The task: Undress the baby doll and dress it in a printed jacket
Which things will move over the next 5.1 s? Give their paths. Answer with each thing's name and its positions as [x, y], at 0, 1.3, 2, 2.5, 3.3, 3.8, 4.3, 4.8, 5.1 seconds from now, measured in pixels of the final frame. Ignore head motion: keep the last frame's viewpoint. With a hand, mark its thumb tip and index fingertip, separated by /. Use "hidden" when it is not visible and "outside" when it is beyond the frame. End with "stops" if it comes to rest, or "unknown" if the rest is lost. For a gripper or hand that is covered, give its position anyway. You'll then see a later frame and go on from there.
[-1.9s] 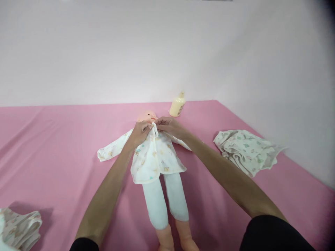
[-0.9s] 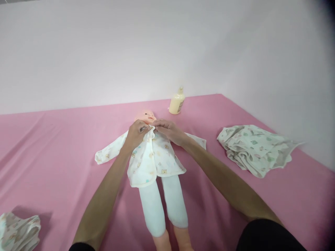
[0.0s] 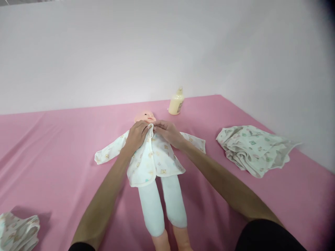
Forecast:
left hand: [150, 126]/[152, 130] [149, 127]/[151, 128] [150, 127]/[155, 127] [146, 128]/[150, 128] [154, 148]/[146, 150] [149, 161]/[148, 165] [150, 163]/[147, 170] [147, 147]/[147, 146] [145, 144]/[150, 146]
right hand: [153, 128]/[150, 126] [154, 129]/[153, 131] [153, 126]/[154, 127] [151, 127]/[151, 130] [150, 139]/[155, 140] [152, 138]/[157, 140] [162, 168]/[156, 163] [155, 151]/[156, 145] [153, 143]/[153, 144]

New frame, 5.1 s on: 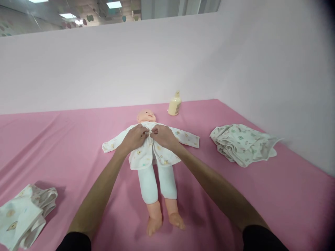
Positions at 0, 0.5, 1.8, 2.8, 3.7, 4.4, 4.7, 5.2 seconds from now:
left hand: [145, 133]/[149, 136] [147, 134]/[149, 131] [147, 134]/[148, 135] [146, 137]/[148, 136] [143, 139]/[139, 143] [144, 138]/[145, 141] [145, 138]/[145, 143] [143, 140]/[142, 148]

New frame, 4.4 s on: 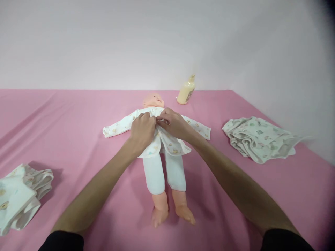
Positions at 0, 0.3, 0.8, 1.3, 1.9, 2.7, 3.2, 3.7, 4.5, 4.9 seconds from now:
left hand: [151, 123]/[152, 127] [152, 124]/[152, 130] [150, 125]/[149, 134] [149, 127]/[147, 133] [155, 123]/[157, 127] [156, 121]/[157, 116] [159, 120]/[161, 117] [161, 118]/[163, 113] [158, 114]/[160, 116] [159, 115]/[160, 116]
right hand: [158, 121]/[157, 125] [158, 121]/[156, 124] [156, 122]/[160, 122] [155, 122]/[164, 118] [159, 119]/[165, 121] [159, 119]/[159, 115] [160, 117]/[160, 114] [164, 113]/[163, 109] [164, 112]/[165, 113] [165, 114]/[166, 116]

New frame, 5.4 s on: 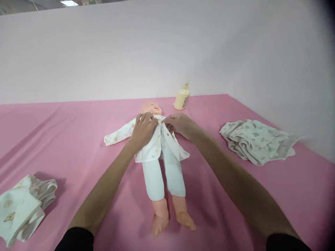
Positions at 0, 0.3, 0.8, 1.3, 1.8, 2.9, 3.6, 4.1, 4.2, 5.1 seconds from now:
right hand: [161, 122]/[166, 126] [160, 120]/[164, 123] [160, 122]/[161, 122] [158, 121]/[157, 121] [157, 122]/[154, 121] [157, 123]/[153, 124] [157, 123]/[154, 124] [158, 121]/[154, 122] [158, 121]/[155, 122] [161, 134]/[163, 133]

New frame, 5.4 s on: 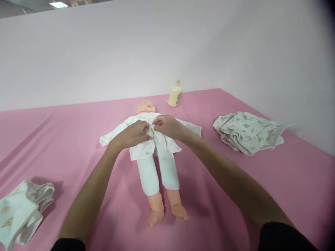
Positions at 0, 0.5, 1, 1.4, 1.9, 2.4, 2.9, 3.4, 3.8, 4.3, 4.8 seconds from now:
left hand: [151, 136]/[149, 133] [145, 139]/[143, 141] [146, 132]/[143, 134] [149, 131]/[149, 128] [149, 130]/[141, 135] [151, 129]/[146, 136] [152, 130]/[146, 138] [151, 130]/[144, 135] [151, 130]/[144, 135] [151, 130]/[143, 136] [152, 130]/[147, 137]
right hand: [157, 129]/[155, 127] [157, 130]/[156, 133] [148, 128]/[161, 132] [149, 128]/[157, 131] [150, 129]/[154, 131] [156, 128]/[156, 127] [156, 129]/[159, 129] [155, 128]/[158, 127] [155, 127]/[158, 129] [156, 130]/[155, 131] [160, 131]/[156, 128]

